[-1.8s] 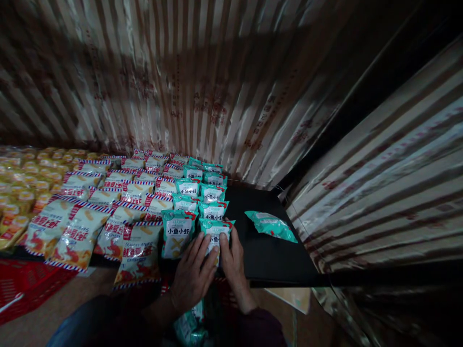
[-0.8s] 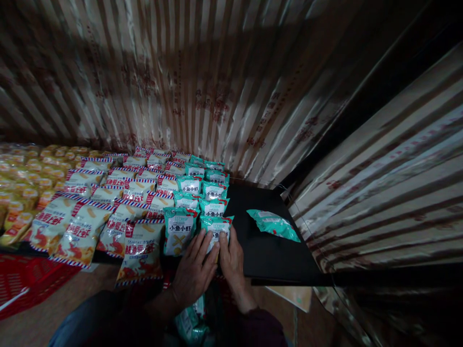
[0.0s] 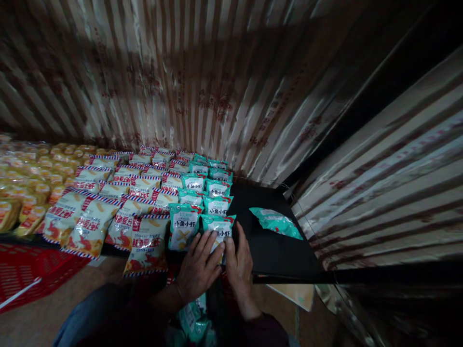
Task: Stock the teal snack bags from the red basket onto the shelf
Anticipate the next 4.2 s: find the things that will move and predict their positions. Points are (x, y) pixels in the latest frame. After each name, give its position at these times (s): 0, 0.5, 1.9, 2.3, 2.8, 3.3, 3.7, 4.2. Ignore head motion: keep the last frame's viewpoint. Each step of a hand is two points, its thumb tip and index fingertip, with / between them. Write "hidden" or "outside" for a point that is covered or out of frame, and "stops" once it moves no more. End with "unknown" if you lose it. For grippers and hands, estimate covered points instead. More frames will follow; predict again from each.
white and red snack bag with striped edges: (148, 244) (148, 244) (148, 244) (148, 244) (151, 240) (150, 238) (151, 231) (153, 222)
left hand: (220, 264)/(224, 245) (213, 260)/(221, 241) (218, 273)/(222, 252) (213, 289)/(223, 276) (157, 269)/(164, 257) (138, 264)/(136, 243) (135, 262)/(138, 244) (142, 246)/(145, 229)
right hand: (230, 238)/(236, 224) (223, 240)/(227, 225) (238, 244)/(242, 229) (227, 260)/(230, 244) (178, 289)/(172, 271) (144, 275)/(146, 252) (141, 274)/(140, 251) (144, 257)/(143, 235)

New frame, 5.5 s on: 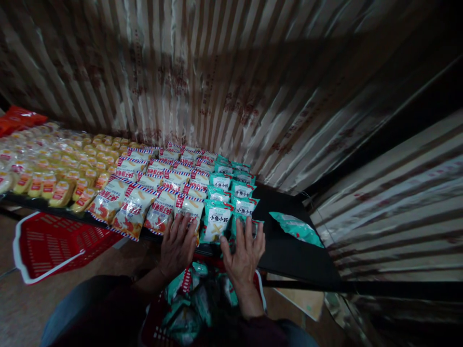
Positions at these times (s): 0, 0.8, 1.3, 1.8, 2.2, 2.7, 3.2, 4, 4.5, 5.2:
left hand: (192, 237)/(197, 222) (209, 238)/(209, 219) (211, 235)/(212, 216) (210, 233)/(212, 214) (210, 235)/(211, 215) (209, 235)/(210, 216) (207, 234)/(209, 216) (207, 234)/(210, 216) (209, 235)/(212, 217) (192, 235)/(195, 216)
right hand: (222, 237)/(236, 220) (220, 226)/(235, 209) (220, 223)/(233, 208) (220, 223)/(234, 208) (228, 225)/(243, 211) (232, 229)/(247, 216) (236, 223)/(250, 213) (233, 230)/(261, 220) (231, 234)/(250, 220) (209, 249)/(218, 235)

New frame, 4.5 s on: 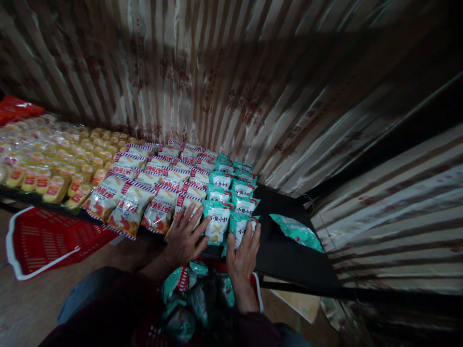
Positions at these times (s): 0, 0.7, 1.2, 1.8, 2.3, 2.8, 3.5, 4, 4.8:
left hand: (208, 237)/(211, 218) (191, 236)/(194, 217) (138, 217)/(136, 200) (143, 209)/(140, 191) (152, 212)/(146, 193) (155, 210)/(150, 191) (154, 210)/(149, 190) (154, 209)/(148, 191) (153, 207)/(144, 189)
right hand: (231, 236)/(251, 223) (207, 251)/(217, 238) (167, 230)/(168, 211) (166, 227)/(173, 208) (171, 226)/(177, 208) (172, 223)/(180, 205) (172, 221)/(181, 203) (172, 222)/(179, 204) (173, 224)/(178, 206)

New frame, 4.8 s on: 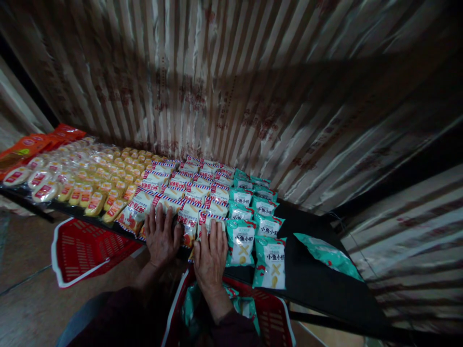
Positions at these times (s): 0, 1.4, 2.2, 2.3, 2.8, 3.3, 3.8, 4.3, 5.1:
left hand: (178, 224)/(173, 207) (179, 224)/(176, 207) (204, 252)/(210, 234) (204, 250)/(213, 234) (212, 250)/(216, 232) (217, 250)/(220, 233) (228, 260)/(233, 243) (228, 253)/(235, 240) (236, 258)/(239, 239)
right hand: (198, 242)/(203, 224) (200, 240)/(204, 222) (209, 252)/(212, 234) (216, 256)/(217, 239) (233, 252)/(241, 235) (231, 255)/(240, 238) (233, 262)/(239, 243) (232, 260)/(240, 240) (267, 265)/(287, 253)

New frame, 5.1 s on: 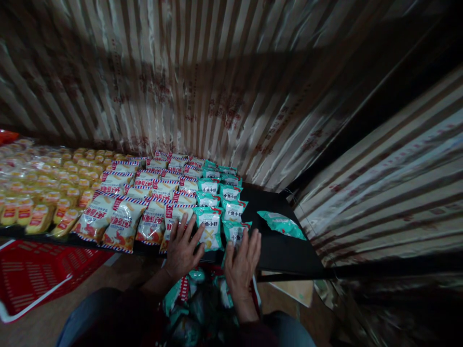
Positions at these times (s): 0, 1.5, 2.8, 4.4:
teal snack bag: (237, 241) (231, 238) stops
right hand: (231, 243)/(246, 229) (231, 234)/(246, 222) (228, 235)/(245, 223) (223, 296)/(229, 292)

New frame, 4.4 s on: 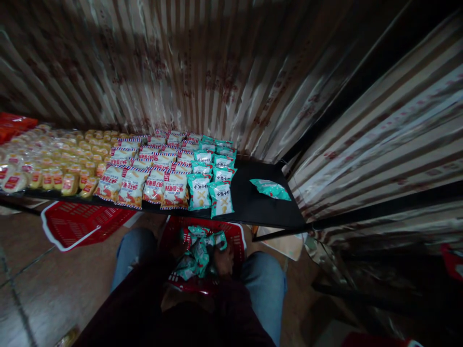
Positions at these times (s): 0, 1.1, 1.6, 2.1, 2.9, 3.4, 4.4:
bunch of teal snack bags: (203, 251) (201, 256) (195, 253) (194, 251) (199, 261) (199, 257) (199, 255)

